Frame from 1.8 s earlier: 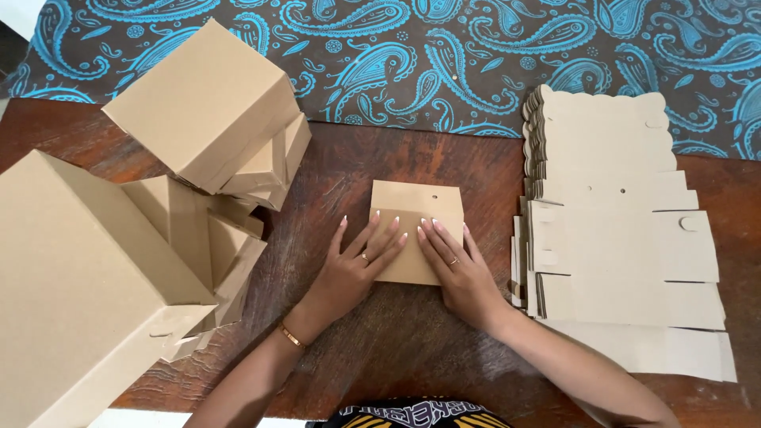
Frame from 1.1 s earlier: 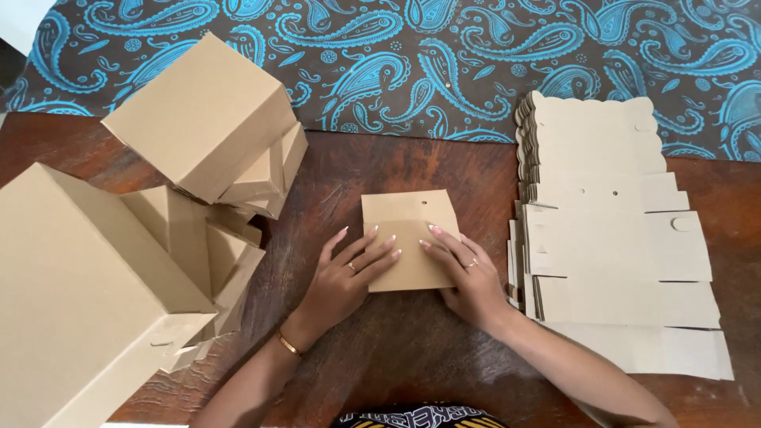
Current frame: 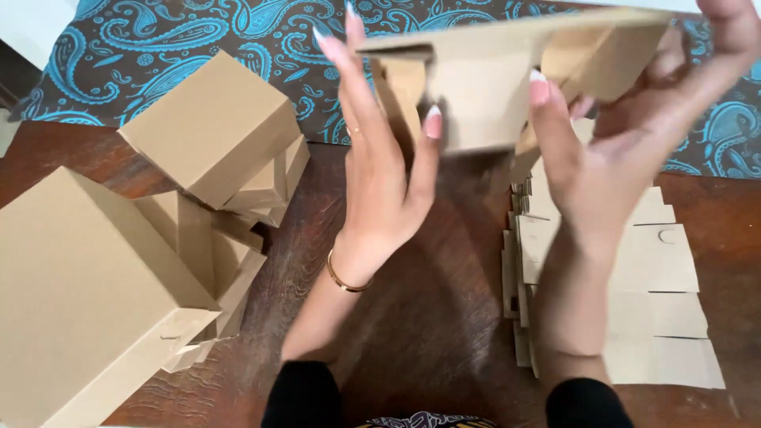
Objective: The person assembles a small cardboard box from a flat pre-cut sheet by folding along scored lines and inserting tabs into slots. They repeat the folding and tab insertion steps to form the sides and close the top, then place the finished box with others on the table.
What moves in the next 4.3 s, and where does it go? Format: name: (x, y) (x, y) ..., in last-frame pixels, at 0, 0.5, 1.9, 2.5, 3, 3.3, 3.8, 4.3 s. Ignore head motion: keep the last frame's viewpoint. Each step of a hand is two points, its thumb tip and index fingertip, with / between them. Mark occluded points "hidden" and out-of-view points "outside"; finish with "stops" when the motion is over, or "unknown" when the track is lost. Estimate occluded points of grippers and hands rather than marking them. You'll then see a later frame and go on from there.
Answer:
small brown cardboard box: (493, 89) (444, 95) (423, 161) (435, 164) (439, 155) stops
left hand: (429, 115)/(331, 47) (375, 100)/(339, 30) (401, 123)/(401, 102) (423, 127)/(433, 101) (446, 142)/(448, 124) stops
right hand: (531, 79)/(698, 5) (489, 103)/(544, 52) (475, 141)/(474, 136) (490, 123)/(496, 136) (483, 122)/(493, 135) stops

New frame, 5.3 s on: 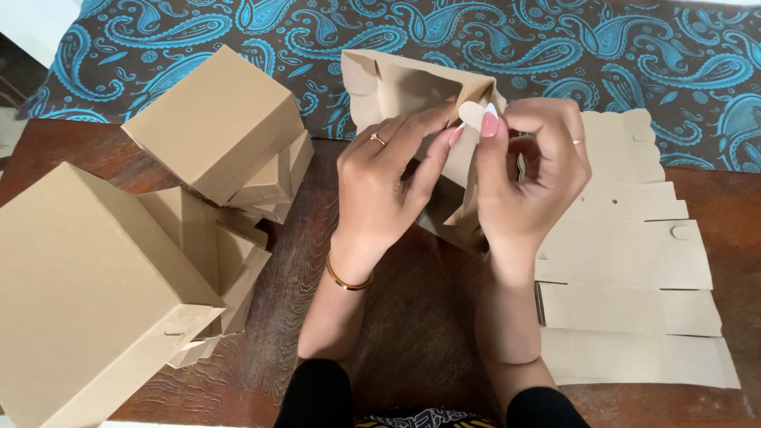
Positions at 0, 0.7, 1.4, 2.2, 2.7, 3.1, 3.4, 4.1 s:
small brown cardboard box: (440, 143) (406, 97) (405, 117) (404, 107) (478, 125) (479, 128) (437, 118) (458, 135)
left hand: (450, 133)/(452, 111) (441, 124)/(446, 99) (456, 138)/(471, 101) (478, 152)/(499, 119) (343, 95)/(337, 44) (391, 108)/(392, 51) (372, 101)/(354, 46) (431, 129)/(441, 94)
right hand: (493, 111)/(496, 133) (481, 120)/(481, 120) (475, 122)/(511, 75) (509, 107)/(536, 68) (585, 98)/(592, 59) (591, 89)/(591, 49) (590, 90)/(589, 99) (485, 107)/(491, 111)

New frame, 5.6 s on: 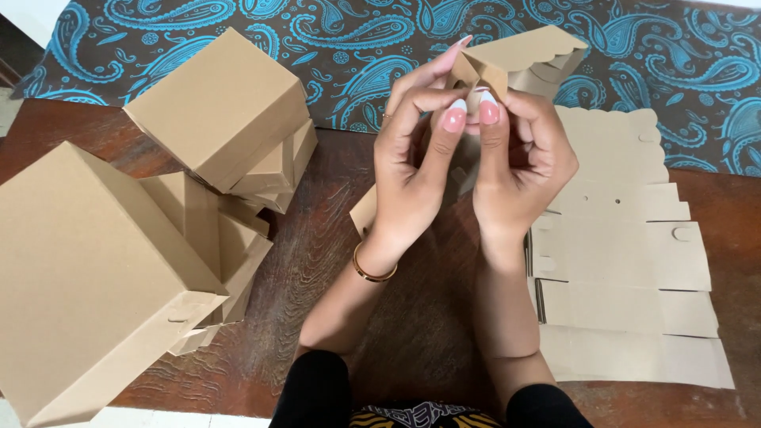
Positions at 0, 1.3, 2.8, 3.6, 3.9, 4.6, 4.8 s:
small brown cardboard box: (476, 113) (490, 95) (467, 84) stops
left hand: (455, 113)/(471, 102) (455, 123)/(465, 105) (434, 115)/(445, 94) (447, 121)/(444, 101) (452, 121)/(446, 102) (447, 114)/(443, 103) (446, 110)/(442, 99)
right hand: (491, 105)/(492, 104) (488, 113)/(501, 100) (463, 115)/(471, 97) (469, 117)/(482, 94) (470, 112)/(481, 93) (461, 119)/(481, 85) (461, 121)/(474, 86)

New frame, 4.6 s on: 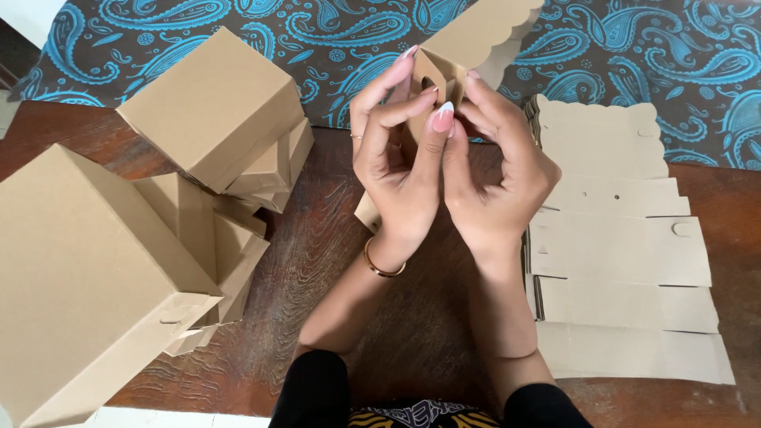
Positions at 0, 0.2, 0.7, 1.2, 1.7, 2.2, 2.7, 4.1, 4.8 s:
small brown cardboard box: (458, 83) (459, 81) (467, 80) (448, 86) (447, 96) (451, 96) (466, 106) (440, 105) (445, 110)
left hand: (440, 112)/(435, 101) (439, 108)/(435, 97) (444, 109)/(434, 99) (448, 115)/(446, 94) (452, 117)/(440, 83) (455, 107)/(479, 72) (490, 125)/(497, 79) (482, 117)/(496, 72) (493, 123)/(500, 63)
right hand: (454, 117)/(474, 83) (454, 119)/(467, 83) (459, 123)/(469, 84) (465, 126)/(482, 80) (471, 122)/(488, 83) (477, 117)/(492, 81) (505, 108)/(508, 91) (499, 93)/(507, 69) (517, 84)/(510, 102)

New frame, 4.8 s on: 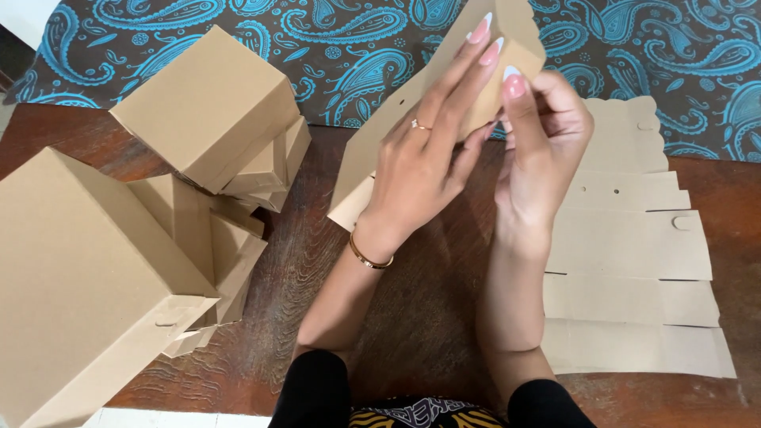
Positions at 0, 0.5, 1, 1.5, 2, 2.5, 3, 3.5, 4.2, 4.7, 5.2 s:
small brown cardboard box: (440, 105) (516, 91) (566, 62) (551, 92) (508, 113) (484, 90) (460, 85) (448, 74) (446, 74) (467, 97) (461, 98)
left hand: (488, 118)/(494, 56) (481, 162)/(482, 66) (496, 144)/(485, 51) (456, 158)/(477, 63) (452, 173)/(488, 77) (443, 161)/(442, 54) (403, 74)/(410, 95) (399, 71)/(392, 98) (409, 78)/(391, 97) (399, 80)/(404, 94) (392, 75)/(391, 68)
right hand: (512, 77)/(505, 96) (635, 72)/(623, 75) (682, 95)/(705, 78) (721, 100)/(741, 74) (580, 68)/(587, 42) (521, 74)/(545, 68) (478, 79)/(482, 73) (421, 103)/(427, 80) (424, 105)/(436, 88) (438, 109)/(439, 94) (429, 108)/(426, 90)

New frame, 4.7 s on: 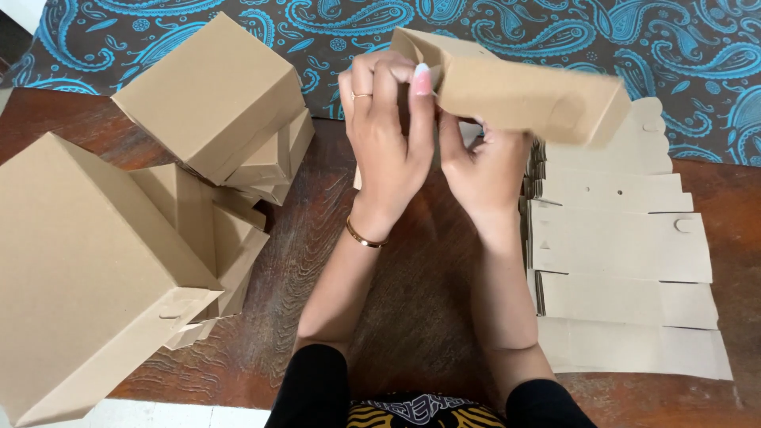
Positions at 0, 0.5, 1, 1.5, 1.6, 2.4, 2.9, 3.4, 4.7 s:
small brown cardboard box: (482, 95) (476, 96) (483, 102) (486, 107) (486, 107) (495, 121) (529, 94) (460, 112) (465, 145)
left hand: (415, 76)/(418, 90) (407, 70)/(406, 64) (416, 72)/(446, 38) (417, 78)/(451, 40) (417, 78)/(451, 40) (436, 83)/(461, 45) (478, 122)/(474, 45) (409, 85)/(369, 8) (450, 101)/(457, 94)
right hand: (450, 106)/(451, 91) (441, 105)/(439, 87) (455, 104)/(444, 101) (456, 108)/(442, 106) (455, 112)/(439, 114) (459, 121)/(440, 130) (495, 91)/(508, 84) (433, 115)/(454, 54) (468, 103)/(452, 109)

